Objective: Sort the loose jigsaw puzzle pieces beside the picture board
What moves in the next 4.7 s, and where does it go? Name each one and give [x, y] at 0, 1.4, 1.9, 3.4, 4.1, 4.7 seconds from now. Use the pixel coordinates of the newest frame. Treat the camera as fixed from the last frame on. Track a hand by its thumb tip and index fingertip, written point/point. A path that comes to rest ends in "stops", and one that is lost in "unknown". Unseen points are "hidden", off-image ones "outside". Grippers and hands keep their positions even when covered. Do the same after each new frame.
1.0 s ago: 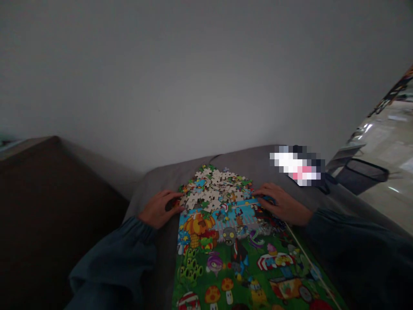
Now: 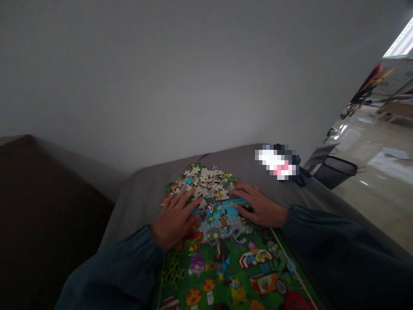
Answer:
cartoon picture puzzle board: [225, 257] [223, 275] [221, 276] [224, 262] stops
left hand: [199, 216]/[204, 200] outside/[265, 267] outside/[273, 276] [209, 174]/[203, 178] [216, 208]/[215, 212] [227, 252]/[222, 266]
right hand: [239, 207]/[228, 193] [237, 215]/[232, 213] [180, 238]/[178, 220] [225, 163]/[227, 167] [230, 169]/[229, 169] [234, 165]/[234, 166]

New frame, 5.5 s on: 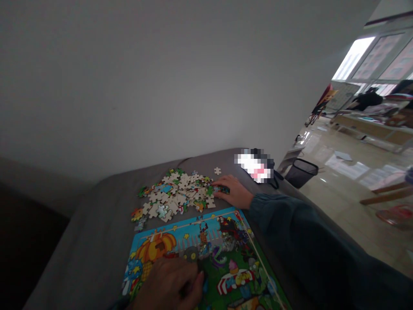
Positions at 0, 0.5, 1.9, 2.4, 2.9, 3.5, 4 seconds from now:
left hand: [196, 271]/[185, 296] [198, 272]/[189, 294] [197, 281]/[188, 302] [198, 284]/[190, 302] [202, 296]/[188, 309] [205, 304]/outside [207, 307]/outside
right hand: [213, 193]/[211, 186] [225, 179]/[221, 174] [217, 199]/[212, 193] [217, 197]/[214, 182] [217, 201]/[212, 197] [217, 200]/[216, 195] [215, 197]/[207, 197]

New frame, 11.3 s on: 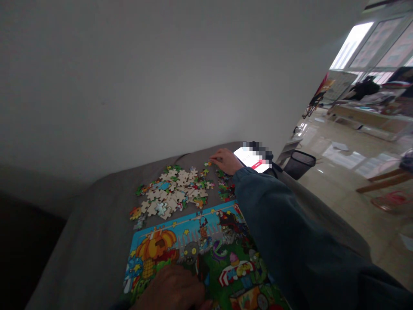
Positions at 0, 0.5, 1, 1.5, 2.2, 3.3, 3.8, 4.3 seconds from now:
small colorful jigsaw piece: hidden hidden hidden hidden [201, 186] [223, 171] hidden hidden
blue patterned jigsaw piece: hidden hidden hidden hidden hidden hidden [198, 184] [210, 179]
right hand: [211, 161]/[208, 161] [208, 189]/[208, 184] [212, 182]/[210, 175] [211, 190]/[211, 182] [202, 198]/[202, 187] [222, 176]/[219, 173] [201, 196]/[198, 192] [207, 184]/[205, 179]

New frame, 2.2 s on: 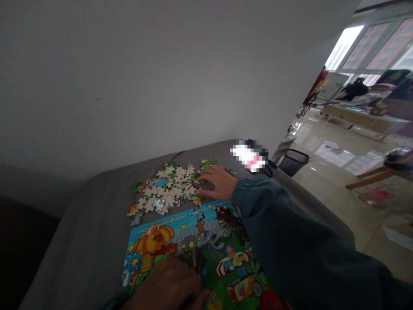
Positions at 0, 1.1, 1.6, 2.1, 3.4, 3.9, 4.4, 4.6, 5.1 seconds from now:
small colorful jigsaw piece: [197, 183] [219, 168] hidden hidden hidden hidden hidden hidden hidden
blue patterned jigsaw piece: hidden hidden [195, 181] [206, 176] hidden hidden hidden hidden hidden
right hand: [199, 194]/[199, 183] [219, 173]/[216, 169] [198, 192]/[195, 189] [204, 181]/[202, 175] [203, 182]/[201, 177] [200, 185]/[196, 175] [202, 184]/[204, 181] [203, 181]/[204, 182] [205, 184]/[207, 182]

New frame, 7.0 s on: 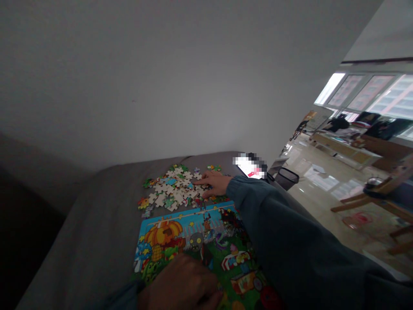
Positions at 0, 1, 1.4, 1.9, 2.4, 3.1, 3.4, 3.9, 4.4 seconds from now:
green patterned jigsaw piece: [195, 183] [207, 177] [207, 172] hidden hidden hidden hidden hidden hidden
left hand: [212, 292]/[204, 303] [212, 300]/[204, 309] [212, 297]/[204, 303] [214, 303]/outside [215, 304]/[205, 309] [213, 305]/outside [209, 292]/[202, 302] [189, 199]/[184, 197] [179, 178]/[174, 171]
right hand: [202, 197]/[194, 183] [209, 183]/[205, 178] [207, 175]/[206, 174] [200, 196]/[198, 189] [195, 211]/[197, 201] [206, 202]/[205, 196] [207, 200]/[208, 197] [220, 193]/[217, 193] [218, 201]/[217, 203]

